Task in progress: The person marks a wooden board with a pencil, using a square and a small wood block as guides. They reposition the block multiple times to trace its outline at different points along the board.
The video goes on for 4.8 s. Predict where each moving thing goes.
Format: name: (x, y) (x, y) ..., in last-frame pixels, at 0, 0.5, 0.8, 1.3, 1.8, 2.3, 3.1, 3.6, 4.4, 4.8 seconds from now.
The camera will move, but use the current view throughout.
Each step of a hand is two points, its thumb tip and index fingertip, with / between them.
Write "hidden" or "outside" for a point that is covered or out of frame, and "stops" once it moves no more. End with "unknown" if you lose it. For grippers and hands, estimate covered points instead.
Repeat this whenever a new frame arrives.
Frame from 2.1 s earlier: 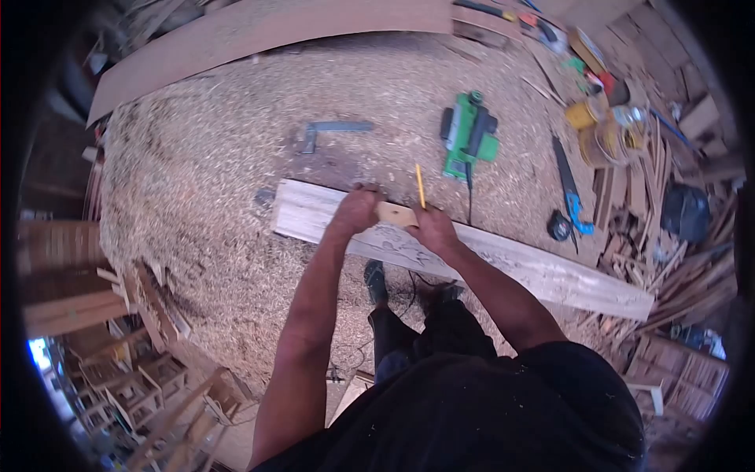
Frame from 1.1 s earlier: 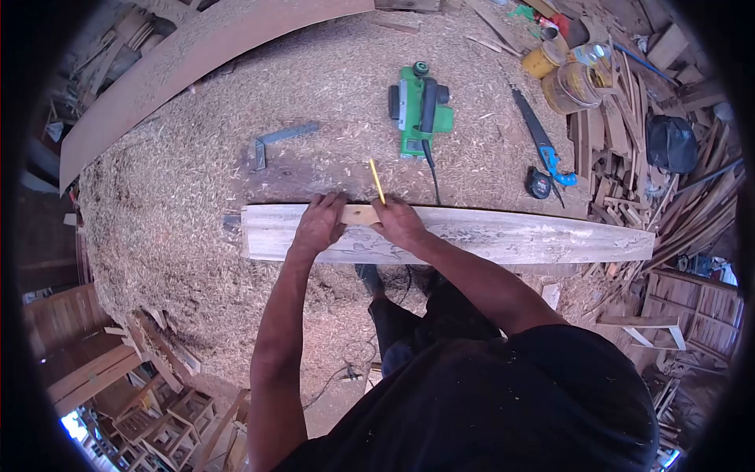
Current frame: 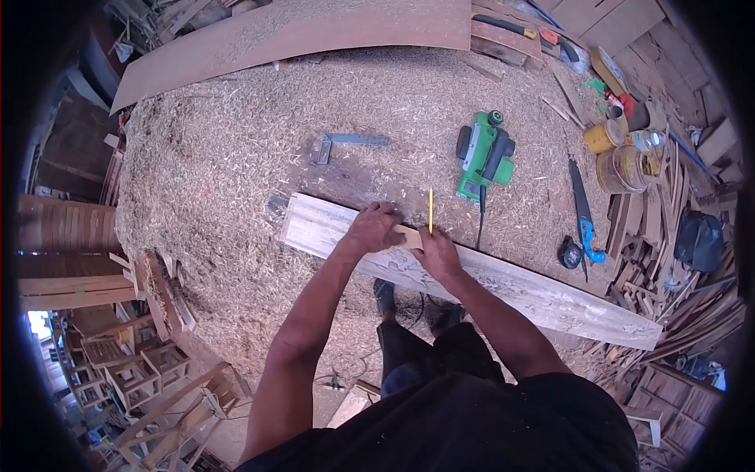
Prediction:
small wood block: (406, 237) (420, 240) (424, 241) (420, 239) (425, 240) (360, 224) (314, 209) (319, 209) stops
yellow pencil: (431, 211) (455, 241) (417, 279) (409, 270) (429, 271) (380, 200) (335, 187) stops
left hand: (394, 241)/(398, 222) (400, 237)/(408, 227) (399, 235)/(410, 225) (399, 231)/(409, 225) (402, 233)/(409, 224) (343, 232)/(349, 206) (296, 213)/(303, 194) (304, 202)/(309, 196) stops
right hand: (413, 250)/(421, 231) (423, 280)/(430, 253) (417, 287)/(410, 272) (412, 274)/(413, 269) (427, 278)/(419, 264) (370, 237)/(373, 211) (322, 221)/(330, 199) stops

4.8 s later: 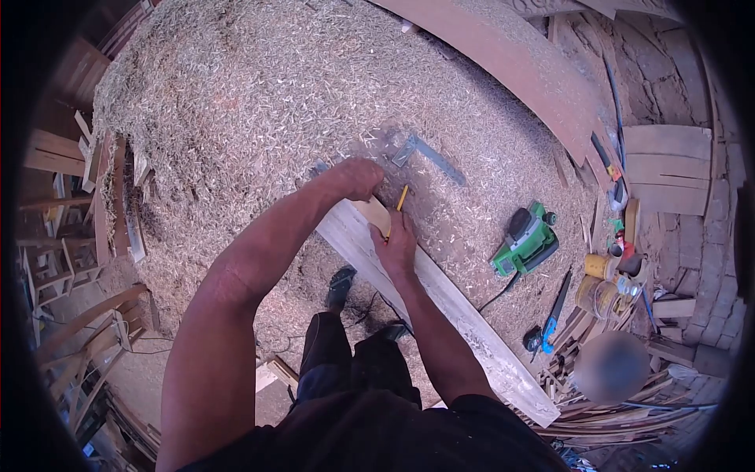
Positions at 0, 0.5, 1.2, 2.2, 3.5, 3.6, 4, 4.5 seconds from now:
long pale wooden board: (458, 322) (458, 322) (458, 322) (458, 322) (457, 353) (455, 349) (469, 327) (453, 316)
small wood block: (374, 214) (377, 216) (381, 219) (419, 192) stops
yellow pencil: (401, 199) (354, 217) (368, 229) hidden (544, 386) (547, 387) (555, 376) (530, 345)
left hand: (364, 198)/(369, 191) (366, 199)/(373, 196) (363, 197)/(373, 196) (453, 273)/(469, 257) (467, 377)/(478, 366) (474, 376)/(485, 367) (494, 354)/(504, 342) (487, 337)/(496, 316)
right hand: (373, 226)/(390, 208) (363, 249)/(360, 229) (373, 261)/(373, 248) (444, 414)/(447, 412) (516, 401)/(532, 395) (518, 400)/(532, 397) (526, 388)/(538, 384) (500, 361)/(514, 356)

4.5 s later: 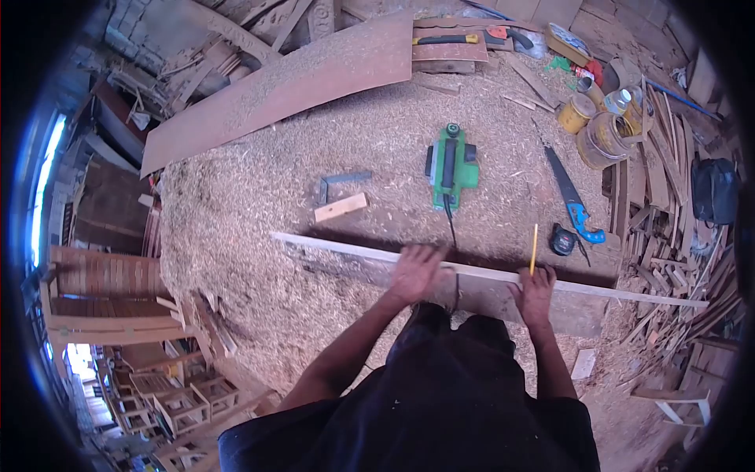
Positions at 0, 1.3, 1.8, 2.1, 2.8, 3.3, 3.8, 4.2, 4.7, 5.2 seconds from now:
long pale wooden board: (484, 274) (490, 252) (493, 254) (491, 252) (491, 248) (491, 249) (504, 250) (502, 244) stops
yellow pencil: (533, 249) (536, 240) (550, 269) (425, 306) (362, 285) (358, 297) (552, 276) (552, 274) stops
metal try square: (341, 179) (358, 251) (358, 265) (360, 268) (361, 268) (361, 269) (365, 272) (470, 287) stops
left hand: (445, 270)/(440, 247) (348, 233)/(358, 218) (352, 244)/(357, 231) (353, 247)/(359, 231) (353, 247)/(358, 232) (352, 247)/(358, 232) (359, 247)/(365, 232) (464, 263)/(472, 248) (472, 264)/(477, 247) (472, 260)/(478, 244)
right hand: (509, 286)/(521, 271) (507, 280)/(524, 268) (501, 283)/(518, 270) (412, 324)/(424, 315) (362, 311)/(369, 293) (361, 319)/(363, 306) (535, 301)/(543, 282) stops

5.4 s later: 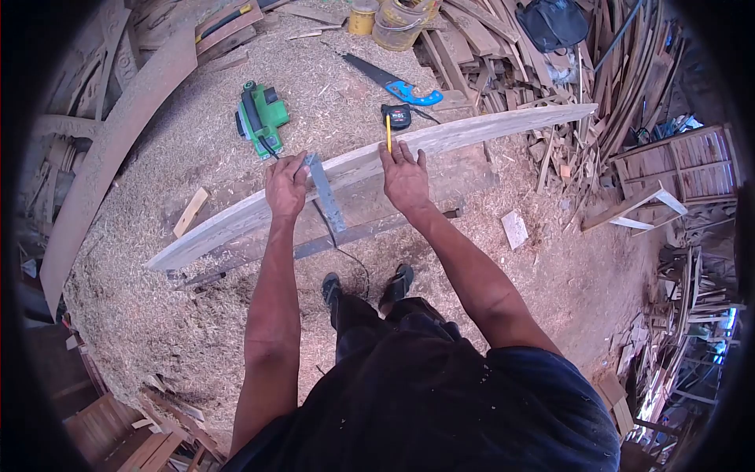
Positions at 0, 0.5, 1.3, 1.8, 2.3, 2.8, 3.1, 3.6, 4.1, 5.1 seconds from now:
long pale wooden board: (354, 165) (355, 166) (352, 169) (304, 187) (312, 175) (330, 168) (340, 167) (338, 168) (339, 168) (391, 156)
yellow pencil: (388, 133) (389, 134) (403, 119) (367, 134) (326, 132) (405, 117) (406, 116) (373, 171) (367, 180) (486, 124)
metal try square: (324, 191) (325, 192) (326, 199) (270, 204) (213, 217) (314, 189) (327, 188) (329, 185) (329, 188) (443, 160)
left hand: (306, 171)/(304, 154) (306, 171)/(305, 155) (307, 180)/(308, 163) (248, 197)/(241, 178) (194, 196)/(194, 186) (301, 161)/(301, 149) (312, 161)/(313, 148) (313, 161)/(314, 146) (311, 164)/(313, 148) (432, 136)/(429, 122)
right hand: (390, 169)/(384, 145) (388, 167)/(383, 144) (406, 159)/(401, 140) (367, 178)/(368, 158) (333, 174)/(328, 156) (400, 157)/(402, 135) (402, 157)/(403, 136) (369, 201)/(370, 181) (384, 201)/(374, 186) (486, 155)/(480, 133)

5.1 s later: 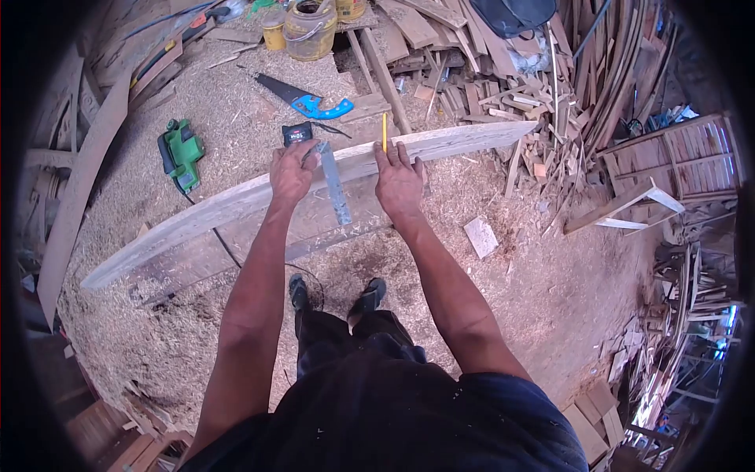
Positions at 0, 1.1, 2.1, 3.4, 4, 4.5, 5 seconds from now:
long pale wooden board: (269, 189) (266, 192) (260, 190) (349, 162) (349, 164) (350, 164) (342, 165)
yellow pencil: (385, 133) (384, 136) (361, 190) (484, 122) (483, 121) (485, 123) (478, 135)
metal try square: (333, 183) (335, 185) (335, 182) (456, 155) stops
left hand: (316, 158)/(315, 142) (318, 160)/(319, 143) (316, 157)/(317, 141) (442, 132)/(442, 118) stops
right hand: (385, 171)/(378, 145) (379, 170)/(379, 150) (365, 202)/(358, 185) (486, 152)/(480, 131) (485, 153)/(480, 131) (485, 152)/(481, 131) (488, 162)/(481, 139)

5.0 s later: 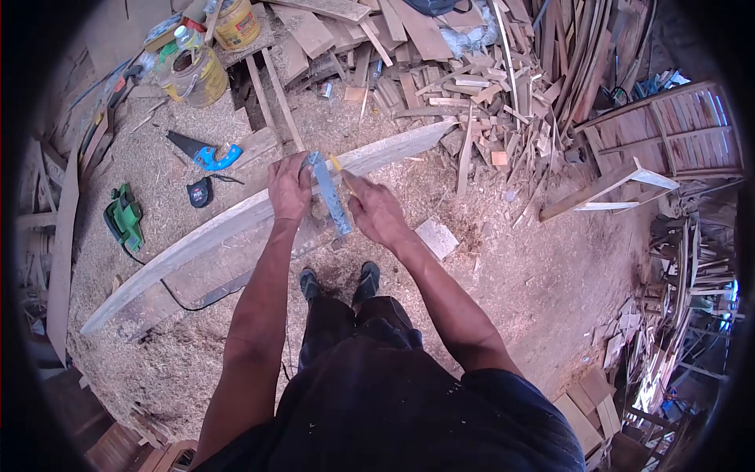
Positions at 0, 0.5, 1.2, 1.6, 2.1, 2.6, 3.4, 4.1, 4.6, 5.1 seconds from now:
long pale wooden board: (222, 227) (211, 236) (244, 251) (236, 243) stops
yellow pencil: (340, 170) hidden hidden hidden hidden (364, 225) (365, 227) (385, 241) (363, 225) (353, 221)
metal try square: (328, 192) (313, 186) (188, 289) (184, 270) (318, 216) (332, 205) stops
left hand: (309, 168)/(306, 153) (292, 185)/(287, 165) (177, 304)/(180, 305) (168, 292)/(171, 290) (313, 257)/(320, 232) (332, 240)/(338, 215) (334, 238)/(337, 205) stops
right hand: (355, 200)/(346, 172) (375, 191)/(370, 190) (374, 196)/(367, 197) (368, 201)/(369, 209) (342, 239)/(331, 239) (338, 228)/(340, 222) (339, 229)/(339, 223) (357, 249)/(364, 238) (366, 237)/(363, 223) (366, 226)/(359, 219)

